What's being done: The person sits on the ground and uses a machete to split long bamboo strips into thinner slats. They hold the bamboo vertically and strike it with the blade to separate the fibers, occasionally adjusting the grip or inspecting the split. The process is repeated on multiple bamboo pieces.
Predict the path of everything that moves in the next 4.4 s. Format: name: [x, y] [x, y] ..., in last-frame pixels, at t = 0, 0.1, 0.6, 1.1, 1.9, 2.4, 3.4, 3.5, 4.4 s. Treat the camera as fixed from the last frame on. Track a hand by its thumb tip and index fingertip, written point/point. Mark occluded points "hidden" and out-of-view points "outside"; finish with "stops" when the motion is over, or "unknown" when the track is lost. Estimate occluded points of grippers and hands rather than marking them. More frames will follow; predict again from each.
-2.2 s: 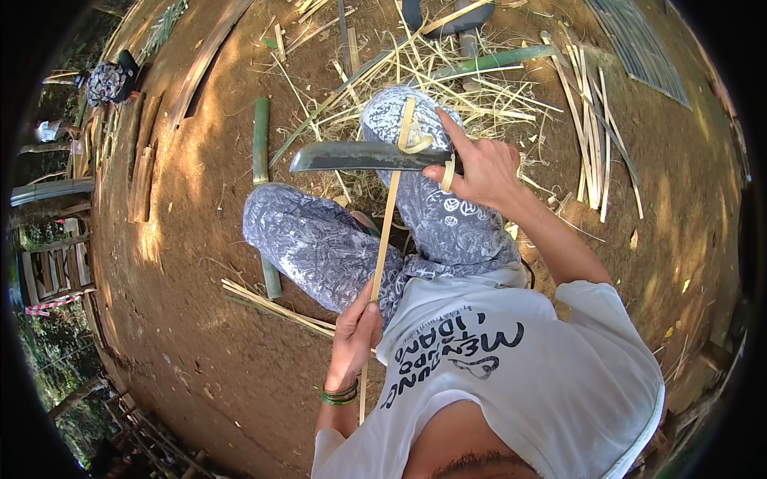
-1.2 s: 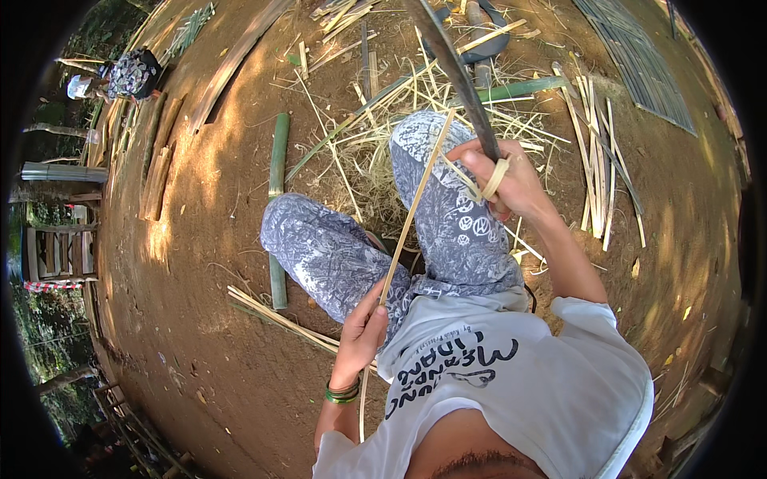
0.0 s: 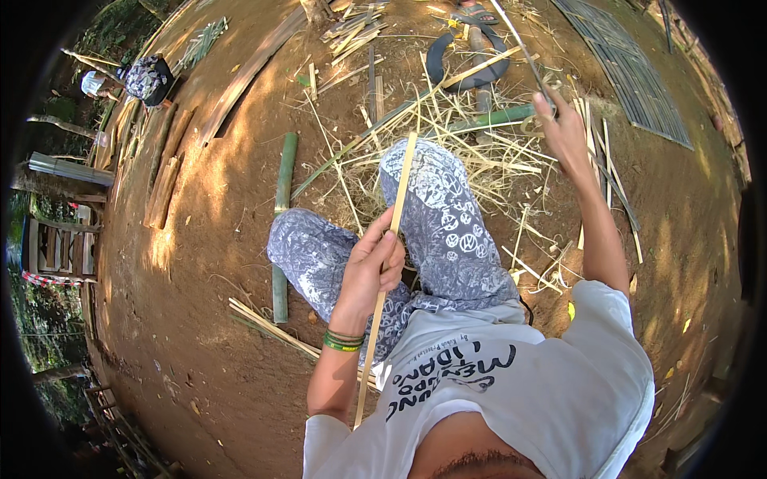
machete with dark blade: [529, 60] [454, 92] [393, 179] [404, 155] [393, 180] [397, 192] [499, 80] [469, 91] [510, 69]
long thin bamboo strip: [383, 281] [393, 263] [403, 255] [397, 278] [399, 261] [395, 270] [369, 292] [373, 287] [369, 257]
left hand: [390, 236]/[393, 209] [398, 215]/[400, 190] [412, 191]/[416, 166] [409, 220]/[415, 196] [410, 207]/[415, 186] [404, 227]/[405, 204] [372, 288]/[370, 256] [380, 281]/[376, 248] [338, 305]/[342, 295]
right hand: [532, 97]/[543, 90] [496, 127]/[501, 108] [423, 197]/[434, 147] [431, 180]/[443, 145] [423, 203]/[443, 150] [425, 208]/[448, 153] [494, 123]/[486, 127] [462, 149]/[456, 155] [472, 107]/[467, 104]

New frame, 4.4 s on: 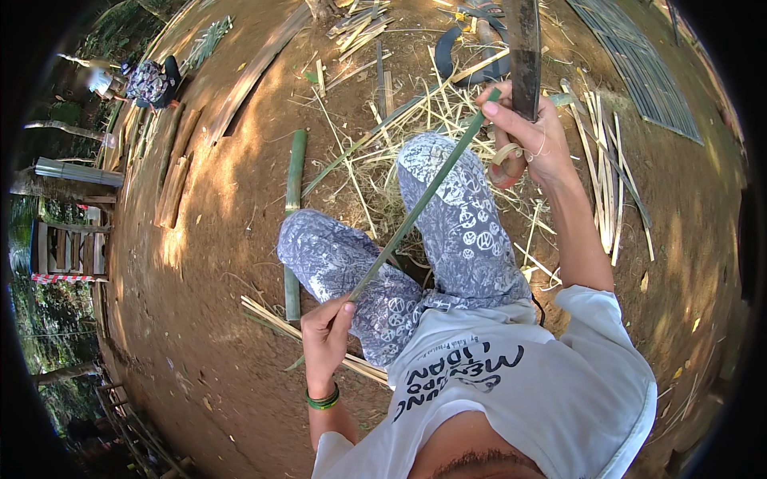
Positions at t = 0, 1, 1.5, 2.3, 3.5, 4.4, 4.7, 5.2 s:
machete with dark blade: [525, 66] [493, 74] [398, 177] [401, 180] [408, 192] [412, 180] [414, 167] [413, 175]
long thin bamboo strip: [381, 259] [398, 233] [421, 200] [420, 224] [417, 225] [427, 209] [429, 213] [425, 227]
left hand: [350, 306]/[354, 295] [394, 268]/[402, 245] [423, 187]/[427, 163] [423, 195]/[431, 181] [414, 243]/[415, 216] [432, 194]/[437, 193] [434, 200]/[436, 201] [431, 216]/[432, 217]
right hand: [486, 105]/[480, 102] [490, 109]/[487, 96] [436, 193]/[440, 146] [435, 197]/[444, 143] [436, 206]/[456, 146] [443, 194]/[453, 142] stops

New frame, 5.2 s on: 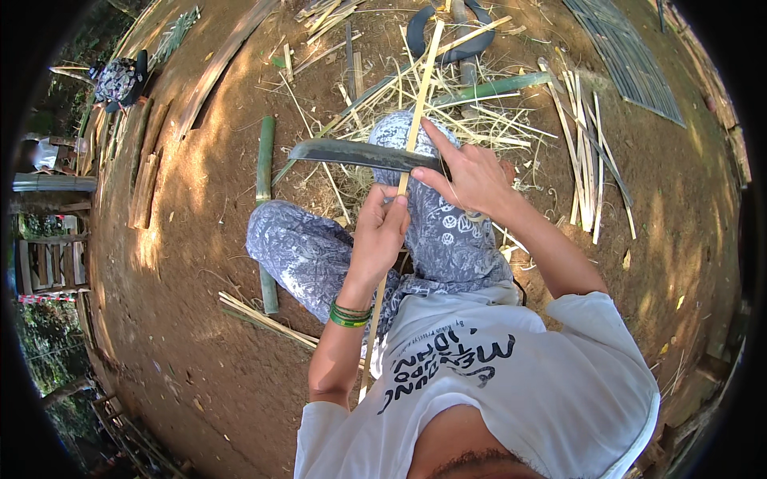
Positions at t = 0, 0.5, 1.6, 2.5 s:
machete with dark blade: [383, 158] [386, 172] [396, 147] [452, 46]
long thin bamboo strip: [398, 213] [396, 216] [383, 273] [397, 250]
left hand: [404, 201]/[405, 202] [399, 224]/[400, 225] [377, 309]/[379, 310] [393, 250]/[400, 221]
right hand: [419, 174]/[429, 120] [415, 188]/[436, 125] [429, 172]/[447, 121] [434, 118]/[441, 128]

